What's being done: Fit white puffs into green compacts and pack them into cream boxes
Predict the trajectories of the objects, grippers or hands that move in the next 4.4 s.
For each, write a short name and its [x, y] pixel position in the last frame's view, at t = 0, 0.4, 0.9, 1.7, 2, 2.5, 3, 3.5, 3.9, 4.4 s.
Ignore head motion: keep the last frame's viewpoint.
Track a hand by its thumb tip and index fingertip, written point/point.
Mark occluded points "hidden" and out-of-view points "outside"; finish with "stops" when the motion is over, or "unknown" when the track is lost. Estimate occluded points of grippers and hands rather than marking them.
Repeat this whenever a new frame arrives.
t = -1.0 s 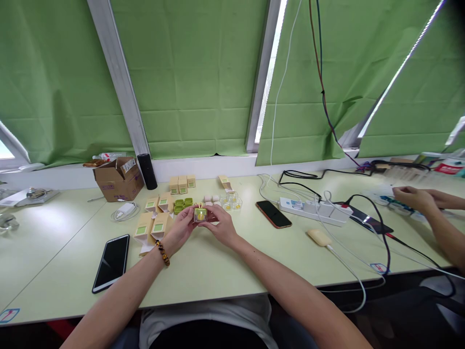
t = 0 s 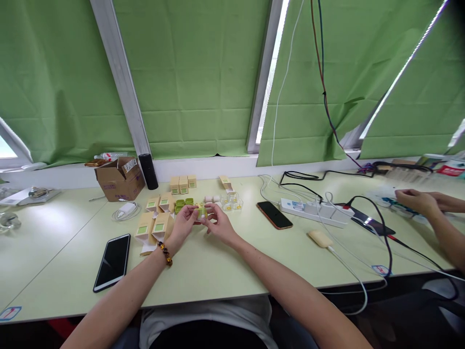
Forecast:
green compact with clear lid: [203, 212] [206, 209] [211, 210] [199, 218] [199, 218] [200, 222] [199, 223] [200, 226] stops
cream box with green label: [227, 183] [227, 183] [227, 183] [227, 183] [227, 183] [227, 183] [218, 181] [204, 176] [190, 196] [197, 203]
left hand: [198, 209]/[197, 209] [198, 209]/[201, 206] [200, 212]/[200, 208] [204, 222]/[200, 209] [204, 225]/[200, 209] [204, 226]/[203, 212] [201, 221]/[202, 211] [193, 208]/[193, 198] [190, 206]/[181, 190] [194, 209]/[187, 200]
right hand: [200, 220]/[205, 207] [212, 210]/[210, 206] [216, 211]/[211, 204] [203, 227]/[201, 217] [205, 224]/[204, 215] [234, 191]/[231, 188] unknown

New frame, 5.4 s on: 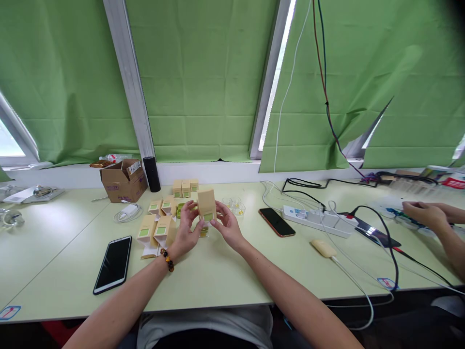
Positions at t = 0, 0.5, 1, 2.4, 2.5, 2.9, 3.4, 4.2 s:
cream box with green label: [207, 205] [211, 217] [202, 213] [205, 210] [206, 210] [206, 210] [208, 209] [205, 212]
left hand: [203, 220]/[194, 203] [202, 229]/[203, 223] [203, 224]/[194, 209] [203, 219]/[203, 210] [204, 219]/[204, 210] [204, 220]/[204, 211] [209, 231]/[205, 204] [201, 219]/[200, 209]
right hand: [211, 219]/[213, 203] [220, 221]/[219, 210] [221, 221]/[226, 204] [210, 221]/[210, 206] [210, 220]/[210, 206] [210, 219]/[210, 208] [213, 215]/[212, 205] [211, 221]/[209, 209]

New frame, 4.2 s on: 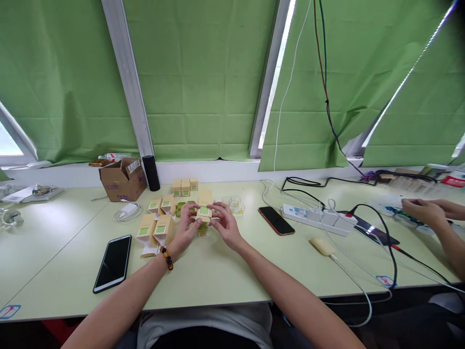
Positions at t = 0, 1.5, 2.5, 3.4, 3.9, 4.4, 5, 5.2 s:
green compact with clear lid: [203, 230] [202, 225] [213, 220] [214, 219] [214, 219] [220, 203] [209, 216] [207, 222]
cream box with green label: [204, 210] [191, 201] [199, 218] [201, 223] [200, 225] [203, 227] [205, 230] [205, 231]
left hand: [201, 218]/[199, 208] [194, 213]/[184, 198] [205, 226]/[195, 205] [199, 227]/[195, 206] [196, 216]/[200, 216] [198, 216]/[201, 210] [195, 221]/[203, 211] [195, 222]/[203, 211]
right hand: [210, 220]/[209, 207] [204, 234]/[204, 210] [219, 230]/[210, 212] [221, 228]/[214, 209] [218, 226]/[213, 214] [220, 208]/[223, 199] [211, 223]/[209, 213] [210, 228]/[208, 220]

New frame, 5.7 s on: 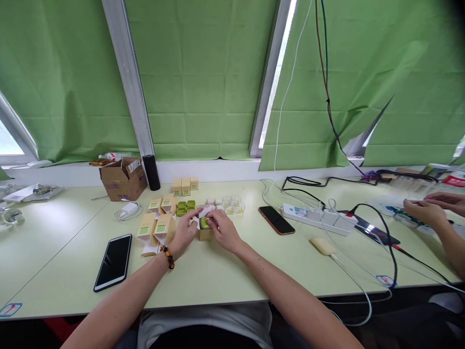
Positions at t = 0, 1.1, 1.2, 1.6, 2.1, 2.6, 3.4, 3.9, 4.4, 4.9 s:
left hand: [195, 222]/[203, 211] [196, 218]/[201, 208] [199, 219]/[201, 209] [202, 221]/[198, 210] [200, 221]/[200, 215] [202, 220]/[198, 207] [196, 223]/[200, 220] [199, 223]/[202, 221] [199, 226]/[202, 226] [194, 226]/[202, 229]
right hand: [209, 220]/[206, 222] [217, 213]/[218, 210] [216, 216]/[217, 211] [213, 220]/[214, 212] [212, 218]/[214, 211] [209, 221]/[212, 213] [213, 220]/[212, 220] [211, 224]/[211, 225] [212, 226]/[211, 229] [212, 230]/[211, 230]

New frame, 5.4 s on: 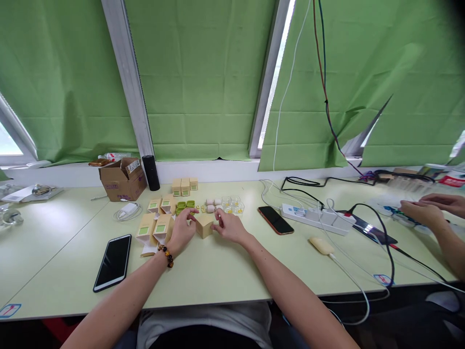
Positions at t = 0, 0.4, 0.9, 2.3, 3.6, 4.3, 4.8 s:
cream box with green label: [204, 225] [205, 224] [204, 225] [204, 224] [196, 189] stops
left hand: [191, 222]/[197, 213] [191, 223]/[197, 212] [191, 221]/[196, 213] [189, 221]/[196, 215] [191, 222]/[198, 216] [202, 232]/[211, 227] [199, 231]/[204, 228]
right hand: [214, 226]/[217, 222] [214, 233]/[220, 228] [216, 227]/[219, 227] [210, 227]/[208, 219] [200, 201]/[197, 196] [212, 215]/[210, 215] [215, 227]/[212, 227]

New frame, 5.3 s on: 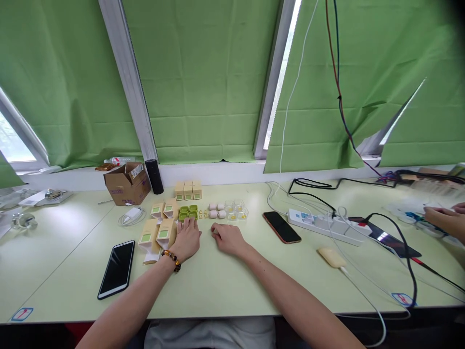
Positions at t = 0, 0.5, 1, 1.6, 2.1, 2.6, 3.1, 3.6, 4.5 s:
empty green compact base: [193, 216] [204, 218] [209, 218] [203, 222] [201, 220] [201, 218] [199, 220] [196, 216] [192, 214]
left hand: [199, 232]/[197, 226] [203, 238]/[207, 229] [204, 238]/[214, 229] [197, 218]/[205, 218] [196, 219]/[202, 221] [197, 220]/[198, 216] [199, 224]/[199, 212] [197, 218]/[195, 209] [186, 211]/[192, 208]
right hand: [216, 234]/[213, 232] [215, 228]/[211, 213] [212, 225]/[209, 214] [208, 227]/[204, 214] [209, 231]/[209, 224] [211, 240]/[213, 240] [212, 240]/[212, 239] [214, 222]/[213, 223] [214, 212]/[215, 211]

